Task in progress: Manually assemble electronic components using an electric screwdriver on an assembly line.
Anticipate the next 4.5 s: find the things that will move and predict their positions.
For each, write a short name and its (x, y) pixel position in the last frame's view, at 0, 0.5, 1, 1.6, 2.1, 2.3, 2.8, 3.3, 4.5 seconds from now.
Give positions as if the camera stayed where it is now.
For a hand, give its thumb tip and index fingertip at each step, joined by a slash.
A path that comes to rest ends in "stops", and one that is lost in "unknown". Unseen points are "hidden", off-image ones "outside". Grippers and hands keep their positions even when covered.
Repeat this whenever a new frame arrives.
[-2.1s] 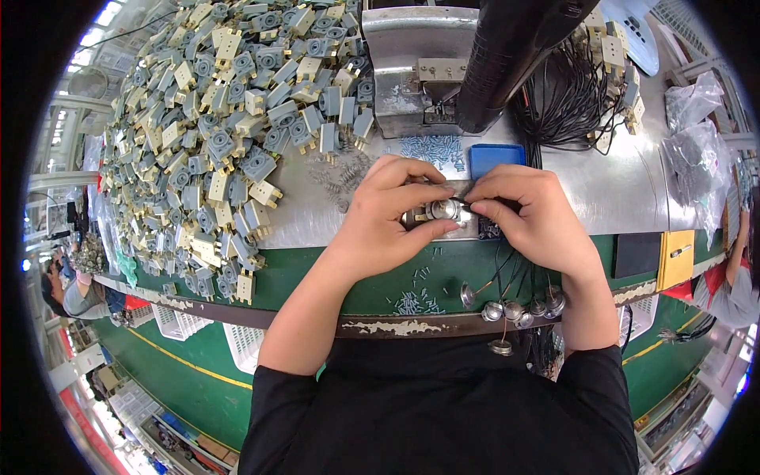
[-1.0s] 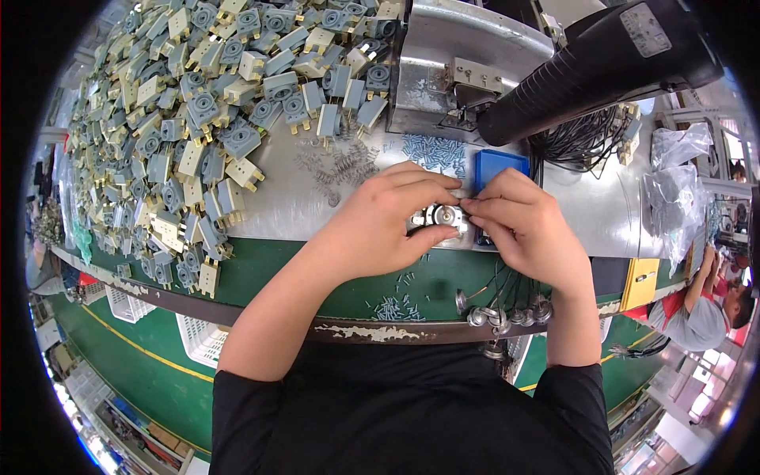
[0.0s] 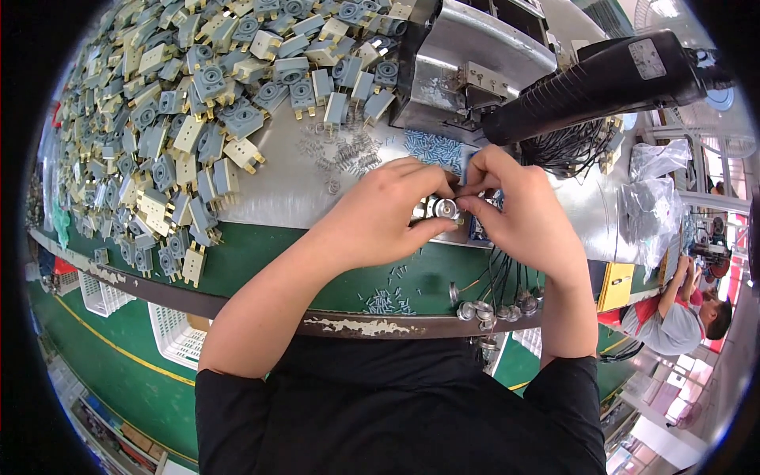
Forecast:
black electric screwdriver: (594, 85) (594, 85) (590, 80) (606, 53) (605, 44) (609, 41) (610, 154) (600, 179) (631, 68)
left hand: (450, 227)/(442, 199) (443, 227)/(455, 200) stops
right hand: (469, 201)/(475, 181) (520, 196)/(538, 196) (678, 78)/(527, 19) (709, 125)/outside (703, 108)/outside (709, 106)/outside (710, 274)/(586, 23) (693, 264)/(589, 65) (726, 156)/(628, 5)

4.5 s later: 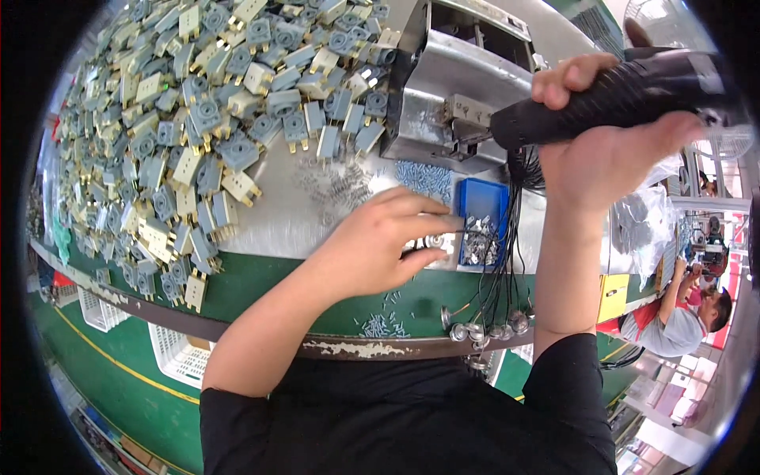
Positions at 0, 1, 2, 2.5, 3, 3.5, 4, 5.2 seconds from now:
black electric screwdriver: (617, 95) (603, 71) (553, 199) (537, 216) (577, 193) (547, 110) (536, 92) (536, 92)
thermostat switch with metal cap and black lead: (427, 242) (432, 240) (427, 242) (423, 240) (427, 241) (435, 263) (432, 259) (615, 148)
left hand: (436, 256)/(449, 229) (438, 259)/(450, 226) (438, 254)/(443, 224) (443, 252)/(440, 227) (436, 255)/(440, 222) (439, 270)/(445, 250) (434, 261)/(438, 237) (437, 314)/(434, 273)
right hand: (713, 179)/(617, 25) (686, 108)/(565, 19) (665, 295)/(520, 60) (645, 341)/(536, 131) (691, 299)/(573, 50) (574, 162)/(545, 112) (450, 274)/(450, 233) (611, 146)/(613, 164)

